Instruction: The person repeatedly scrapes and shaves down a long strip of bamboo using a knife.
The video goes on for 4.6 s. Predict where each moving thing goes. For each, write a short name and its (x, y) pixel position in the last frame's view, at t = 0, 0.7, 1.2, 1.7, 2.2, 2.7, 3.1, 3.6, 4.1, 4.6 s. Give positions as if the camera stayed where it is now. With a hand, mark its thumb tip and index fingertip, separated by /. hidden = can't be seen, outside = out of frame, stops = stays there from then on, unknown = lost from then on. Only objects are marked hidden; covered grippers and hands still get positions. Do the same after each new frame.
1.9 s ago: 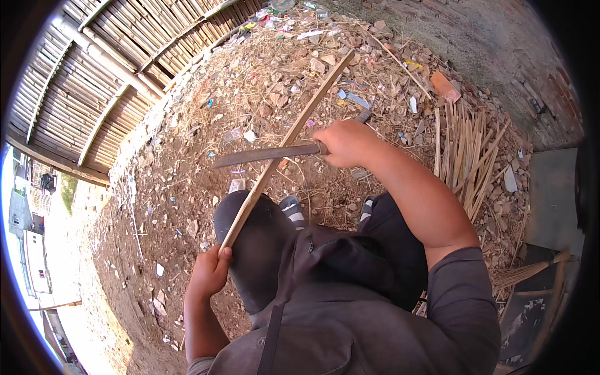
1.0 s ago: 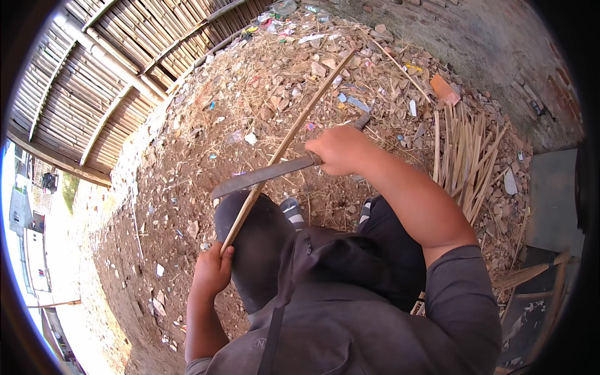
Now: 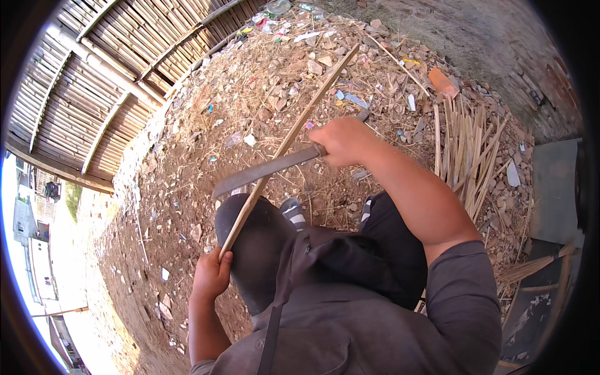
long bamboo strip: (278, 156) (272, 161) (273, 161) (268, 162) (270, 163) (272, 167) (264, 164) (270, 170) (279, 182) (278, 179)
long-bladed knife: (285, 162) (311, 109) (306, 110) (303, 113) (308, 110) (295, 138) (302, 106) (281, 156) (282, 175) (284, 168)
left hand: (230, 252)/(223, 261) (226, 250)/(221, 260) (226, 254)/(225, 267) (225, 256)/(224, 267) (225, 259)/(222, 270) (233, 261)/(222, 269) (238, 265)/(229, 260) (236, 272)/(232, 272) (243, 268)/(233, 270) (241, 266)/(235, 268)
right hand: (325, 152)/(323, 143) (338, 138)/(341, 127) (338, 133)/(341, 122) (340, 137)/(341, 126) (346, 130)/(348, 123) (334, 147)/(334, 138) (330, 133)/(335, 122) (322, 162)/(320, 151) (322, 169)/(316, 157) (327, 173)/(321, 155)

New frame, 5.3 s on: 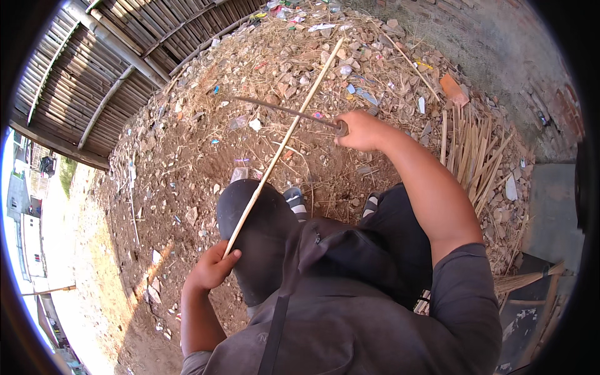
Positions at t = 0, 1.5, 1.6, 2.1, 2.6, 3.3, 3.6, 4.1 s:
long bamboo strip: (277, 157) (279, 163) (284, 161) (289, 162) (287, 167) (290, 162) (281, 161) (289, 159)
long-bladed knife: (301, 114) (294, 136) (334, 86) (359, 75) (350, 83) (318, 111) (304, 124) (306, 132)
left hand: (238, 252)/(237, 257) (244, 255)/(232, 259) (245, 253)/(231, 257) (241, 262)/(224, 264) (239, 269)/(220, 271) (237, 264)/(229, 267) (239, 264)/(230, 267) (235, 262)/(226, 268)
right hand: (336, 137)/(337, 126) (333, 157)/(331, 144) (348, 129)/(349, 120) (363, 113)/(370, 103) (373, 116)/(377, 102) (351, 142)/(353, 129) (343, 139)/(347, 127) (349, 139)/(350, 126)

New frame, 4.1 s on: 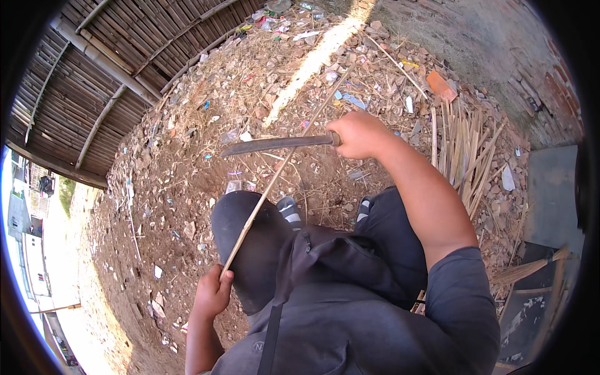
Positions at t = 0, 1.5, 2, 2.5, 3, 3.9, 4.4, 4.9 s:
long bamboo strip: (279, 170) (270, 167) (275, 164) (269, 167) (266, 162) (263, 160) (278, 164) (275, 169)
long-bladed knife: (294, 142) (306, 115) (340, 84) (312, 105) (286, 124) (313, 97) (288, 133) (284, 160)
left hand: (232, 271)/(224, 278) (228, 261)/(222, 272) (226, 262)/(218, 270) (226, 261)/(221, 274) (225, 262)/(221, 272) (223, 259)/(214, 271) (229, 264)/(225, 276) (228, 265)/(223, 277)
right hand: (337, 146)/(337, 133) (341, 137)/(339, 130) (362, 114)/(364, 106) (339, 134)/(343, 126) (327, 143)/(331, 134) (345, 127)/(345, 114) (334, 139)/(330, 131) (331, 154)/(330, 142)

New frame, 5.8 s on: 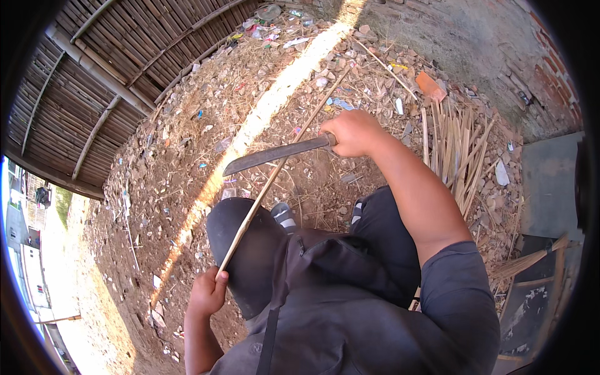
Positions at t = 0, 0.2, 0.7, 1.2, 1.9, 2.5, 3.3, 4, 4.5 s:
long bamboo strip: (276, 172) (275, 169) (268, 175) (264, 173) (265, 184) (266, 169) (244, 188) (191, 129) (293, 49)
long-bladed knife: (292, 149) (354, 76) (338, 80) (274, 138) (275, 168) (319, 94) (349, 61) (296, 101) (338, 51)
left hand: (225, 271)/(219, 283) (225, 271)/(217, 282) (227, 270)/(222, 281) (233, 266)/(226, 275) (231, 268)/(223, 273) (225, 261)/(221, 276) (207, 252)/(195, 261) (178, 138)/(152, 130) (326, 162)/(301, 134)
right hand: (337, 146)/(334, 138) (364, 114)/(365, 108) (354, 113)/(360, 101) (311, 157)/(310, 146) (317, 159)/(320, 150) (339, 128)/(340, 119) (352, 104)/(358, 99) (321, 141)/(319, 129) (328, 106)/(328, 103)

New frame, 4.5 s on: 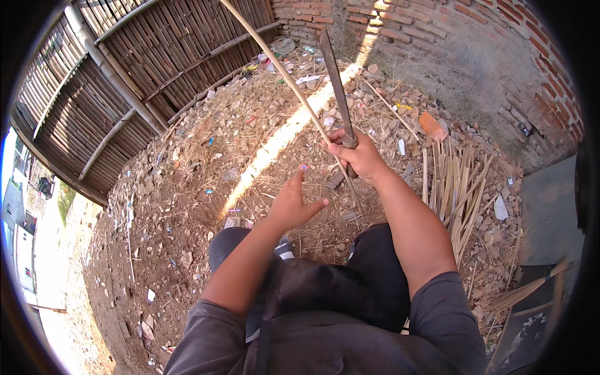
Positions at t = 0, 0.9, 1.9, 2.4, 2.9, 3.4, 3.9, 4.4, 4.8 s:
long bamboo strip: (298, 93) (307, 141) (287, 201) (285, 200) (284, 195) (278, 200) (271, 190) stops
long-bladed knife: (339, 96) (306, 135) (282, 195) (282, 194) (279, 203) (285, 191) (273, 184) (266, 217) (266, 215)
left hand: (323, 200)/(302, 173) (233, 236)/(229, 249) (232, 301)/(225, 306) (233, 298)/(225, 302) (233, 301)/(224, 306) (235, 295)/(226, 300) (232, 297)/(224, 301) (230, 296)/(221, 302) (225, 298)/(217, 307)
right hand: (327, 149)/(328, 145) (335, 158)/(350, 153) (324, 211)/(322, 198) (319, 203)/(319, 193) (327, 198)/(323, 190) (323, 197)/(324, 192) (314, 197)/(309, 190) (307, 202)/(305, 195) (309, 198)/(307, 190)

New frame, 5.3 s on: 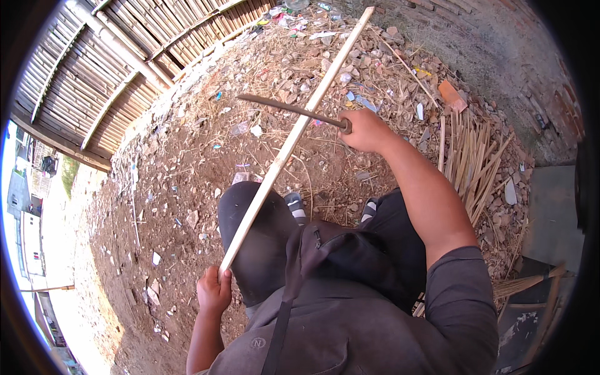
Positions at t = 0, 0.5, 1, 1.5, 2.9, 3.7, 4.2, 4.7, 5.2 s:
long bamboo strip: (288, 148) (287, 148) (286, 149) (285, 151) (282, 153) (283, 153) (283, 151) (298, 155) (293, 159)
long-bladed knife: (307, 113) (332, 87) (300, 126) (289, 154) (299, 142) (301, 139) (308, 128) (374, 63) (374, 53)
left hand: (229, 272)/(222, 278) (220, 274)/(215, 281) (219, 278)/(211, 281) (218, 279)/(210, 283) (208, 286)/(200, 287) (209, 285)/(201, 289) (205, 283)/(198, 286) (204, 283)/(193, 285) (220, 287)/(215, 291)
right hand: (346, 136)/(340, 129) (360, 122)/(356, 112) (337, 145)/(336, 133) (337, 149)/(332, 137) (341, 148)/(340, 134) (343, 138)/(340, 127) (350, 134)/(350, 120) (356, 104)/(353, 103) (360, 97)/(358, 98)

